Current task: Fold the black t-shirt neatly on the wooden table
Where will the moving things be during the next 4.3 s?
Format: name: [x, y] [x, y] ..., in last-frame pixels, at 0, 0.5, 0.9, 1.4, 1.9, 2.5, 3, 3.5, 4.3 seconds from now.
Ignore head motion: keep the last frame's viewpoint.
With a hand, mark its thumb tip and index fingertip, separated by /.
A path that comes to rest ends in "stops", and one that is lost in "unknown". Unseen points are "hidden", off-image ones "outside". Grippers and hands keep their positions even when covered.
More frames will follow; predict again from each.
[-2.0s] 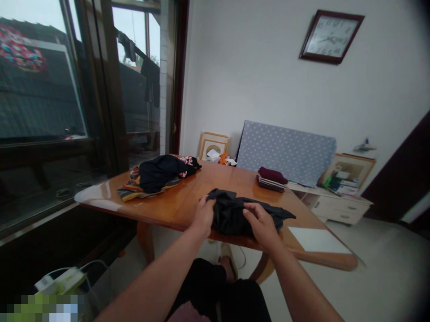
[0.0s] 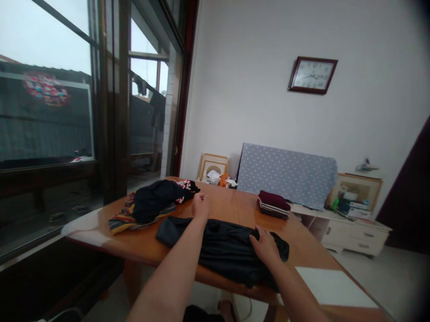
black t-shirt with white logo: [225, 249] [227, 237] [224, 248] [216, 236] [212, 245] [217, 248] [221, 244] [228, 253] [231, 246]
left hand: [206, 198]/[205, 197] [227, 200]/[227, 200] [221, 235]/[221, 222] [203, 193]/[202, 196] [193, 197]/[190, 194] [208, 233]/[207, 233] unknown
right hand: [253, 237]/[256, 227] [253, 241]/[252, 229] [252, 249]/[250, 238] [267, 267]/[260, 266] [267, 256]/[268, 260] [244, 240]/[245, 245] [302, 233]/[306, 237] unknown

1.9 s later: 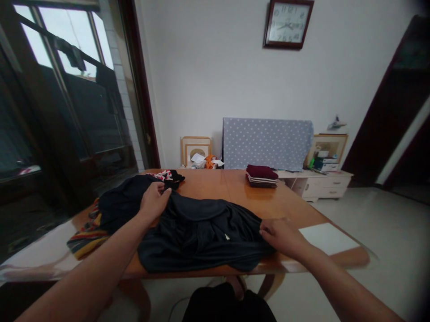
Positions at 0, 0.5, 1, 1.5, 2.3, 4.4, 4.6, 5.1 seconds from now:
black t-shirt with white logo: [205, 234] [211, 235] [215, 229] [224, 236] [225, 230] [220, 235] [224, 238] [229, 236]
left hand: [171, 190]/[167, 187] [196, 226]/[196, 226] unknown
right hand: [263, 231]/[265, 235] [238, 222]/[240, 226] [294, 200]/[297, 203] unknown

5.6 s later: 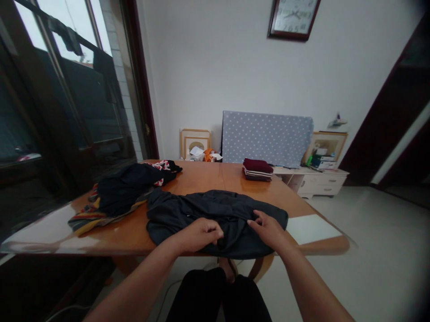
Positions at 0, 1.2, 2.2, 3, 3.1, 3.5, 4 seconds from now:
black t-shirt with white logo: [218, 217] [220, 222] [222, 212] [214, 201] stops
left hand: [221, 235]/[220, 243] [186, 215]/[189, 197] [197, 193]/[198, 190] [200, 181]/[201, 183] [201, 178]/[200, 182] [206, 177]/[205, 184] [211, 180]/[210, 187]
right hand: [251, 221]/[253, 212] [272, 199]/[272, 197] [250, 212]/[248, 197] [240, 191]/[240, 187] [233, 182]/[232, 182] [213, 187]/[212, 178] [219, 187]/[217, 184]

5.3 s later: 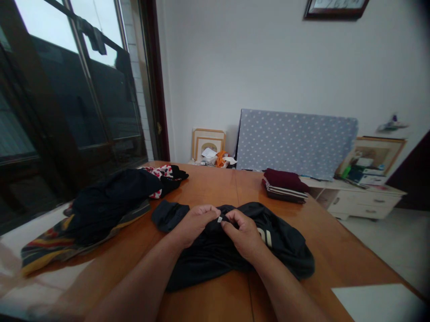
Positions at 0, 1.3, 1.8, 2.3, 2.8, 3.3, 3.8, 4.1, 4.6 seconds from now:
black t-shirt with white logo: [218, 246] [220, 247] [221, 249] [226, 240] [225, 242] [226, 239] [227, 241] [226, 234] [225, 241]
left hand: [220, 213]/[218, 221] [223, 218]/[221, 222] [221, 212]/[223, 219] [193, 198]/[195, 196] [191, 208]/[197, 200] [187, 215]/[190, 213] [196, 216]/[194, 213] [183, 193]/[182, 192] [184, 193]/[191, 196]
right hand: [224, 223]/[227, 226] [229, 219]/[229, 225] [229, 216]/[231, 223] [297, 199]/[299, 199] [240, 214]/[243, 204] [275, 197]/[274, 197] [287, 200]/[287, 200] [285, 200]/[288, 199] [287, 204]/[292, 201]

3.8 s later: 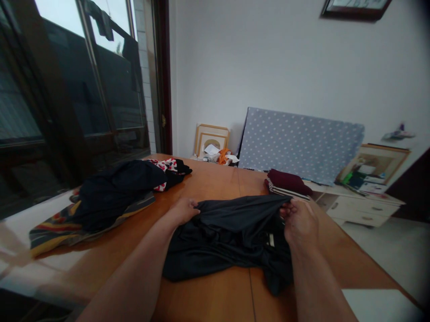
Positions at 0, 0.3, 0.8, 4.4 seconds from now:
pile of dark and striped clothes: [113, 197] [113, 197] [113, 197] [101, 186]
left hand: [200, 211]/[197, 208] [189, 187]/[187, 186] [192, 187]/[199, 191] [133, 195]/[145, 185]

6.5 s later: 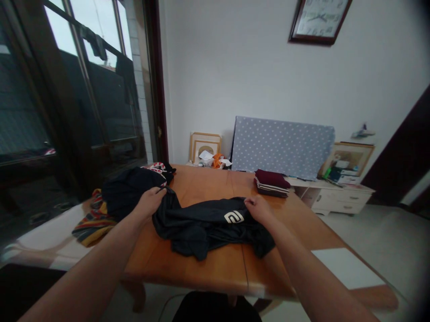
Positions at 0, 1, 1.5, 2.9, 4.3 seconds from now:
black t-shirt with white logo: [210, 224] [228, 218] [236, 228] [240, 235] [219, 233]
left hand: [168, 190]/[166, 194] [222, 224]/[221, 228] [237, 217]/[237, 221] [218, 218]/[221, 220] [235, 232]/[251, 234]
right hand: [248, 202]/[246, 203] [256, 183]/[254, 184] [257, 190]/[256, 190] [303, 204]/[302, 207] [257, 260]/[255, 258]

